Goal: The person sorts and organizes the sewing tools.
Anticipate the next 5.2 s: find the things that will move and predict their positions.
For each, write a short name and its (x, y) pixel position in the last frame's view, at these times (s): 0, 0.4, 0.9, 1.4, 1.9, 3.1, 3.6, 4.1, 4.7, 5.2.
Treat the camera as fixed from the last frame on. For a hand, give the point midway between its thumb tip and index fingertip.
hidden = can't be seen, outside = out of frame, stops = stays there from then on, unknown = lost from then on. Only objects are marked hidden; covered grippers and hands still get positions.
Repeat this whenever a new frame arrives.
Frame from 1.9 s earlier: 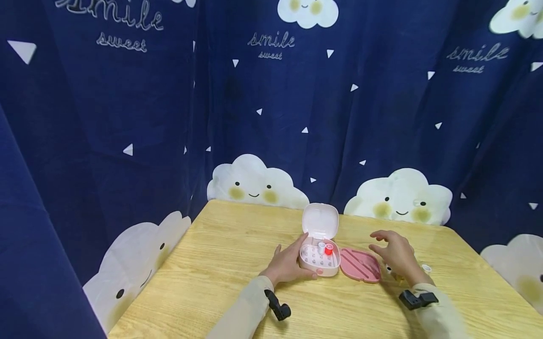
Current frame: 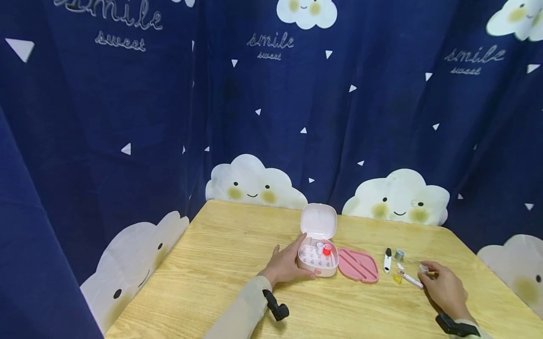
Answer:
beige thread spool: (423, 269) (424, 269) (423, 269) (423, 268) (423, 267) (415, 258) (403, 252) (389, 247) (367, 244) (355, 243)
right hand: (422, 268) (423, 267) (422, 267) (422, 267) (422, 265) (414, 256) (402, 251) (387, 246) (366, 242) (355, 241)

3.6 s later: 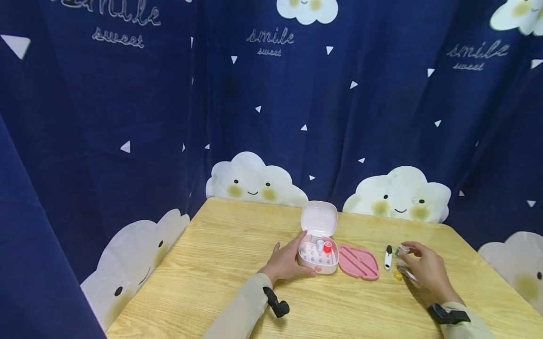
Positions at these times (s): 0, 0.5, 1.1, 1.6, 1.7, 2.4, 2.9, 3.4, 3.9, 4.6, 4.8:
beige thread spool: (404, 250) (390, 245) (367, 241) (356, 240) (354, 239) (337, 236) (328, 236) (318, 237) (316, 238) stops
right hand: (403, 249) (388, 244) (366, 240) (355, 239) (353, 238) (337, 236) (328, 236) (318, 238) (315, 238) (314, 241) (313, 242)

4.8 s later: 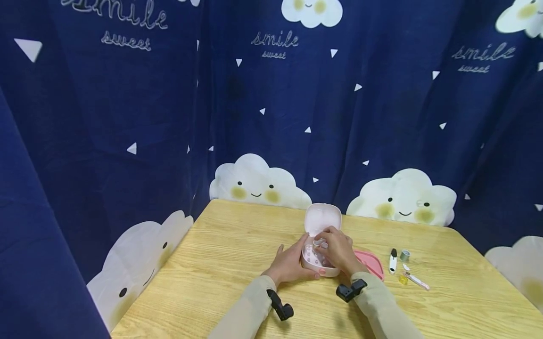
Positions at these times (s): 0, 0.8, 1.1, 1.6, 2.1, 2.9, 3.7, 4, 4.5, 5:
right hand: (317, 245) (318, 246) (317, 246) (318, 246) (319, 246) (326, 241) (343, 237) (346, 237) (356, 237) (371, 237)

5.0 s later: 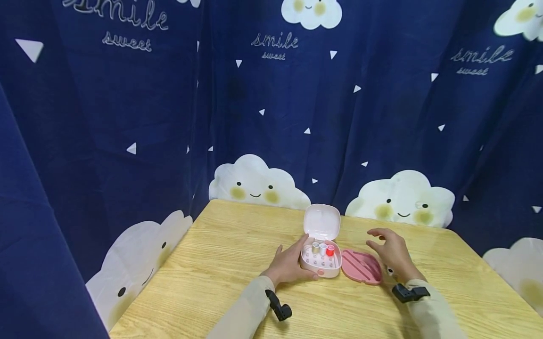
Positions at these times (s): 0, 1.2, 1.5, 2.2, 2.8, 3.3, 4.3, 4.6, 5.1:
gray-green thread spool: (403, 257) (403, 257) (403, 255) (403, 255) (405, 255) (407, 255) (415, 246) (410, 243) (393, 232)
right hand: (370, 238) (404, 248) (405, 252) (403, 253) (406, 254) (410, 252) (417, 243) (412, 240) (395, 230)

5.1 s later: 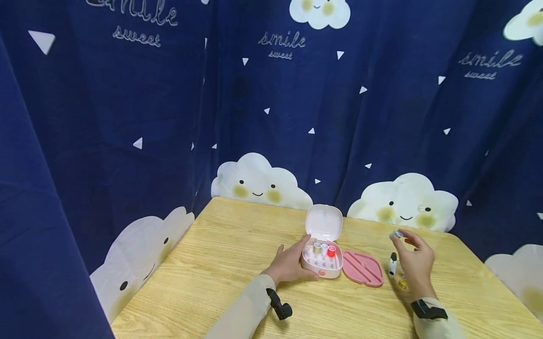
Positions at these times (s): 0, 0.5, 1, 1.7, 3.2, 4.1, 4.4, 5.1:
gray-green thread spool: (396, 234) (381, 231) (366, 230) (343, 230) (311, 244) stops
right hand: (398, 232) (383, 229) (367, 227) (343, 229) (313, 244) stops

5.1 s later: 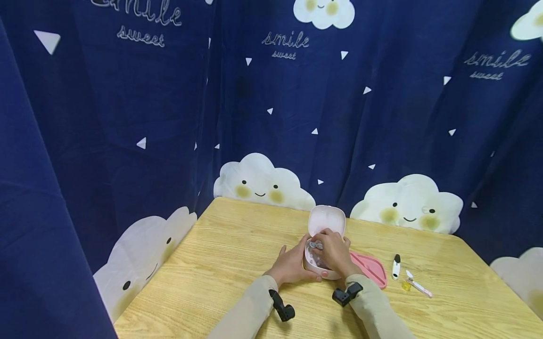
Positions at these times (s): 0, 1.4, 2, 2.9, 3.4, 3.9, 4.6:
pink insert tray: (369, 268) (369, 268) (369, 268) (357, 268) (358, 268) (358, 267) (361, 263)
right hand: (313, 246) (331, 242) (351, 249) (359, 264) (359, 266) (360, 265) (363, 255)

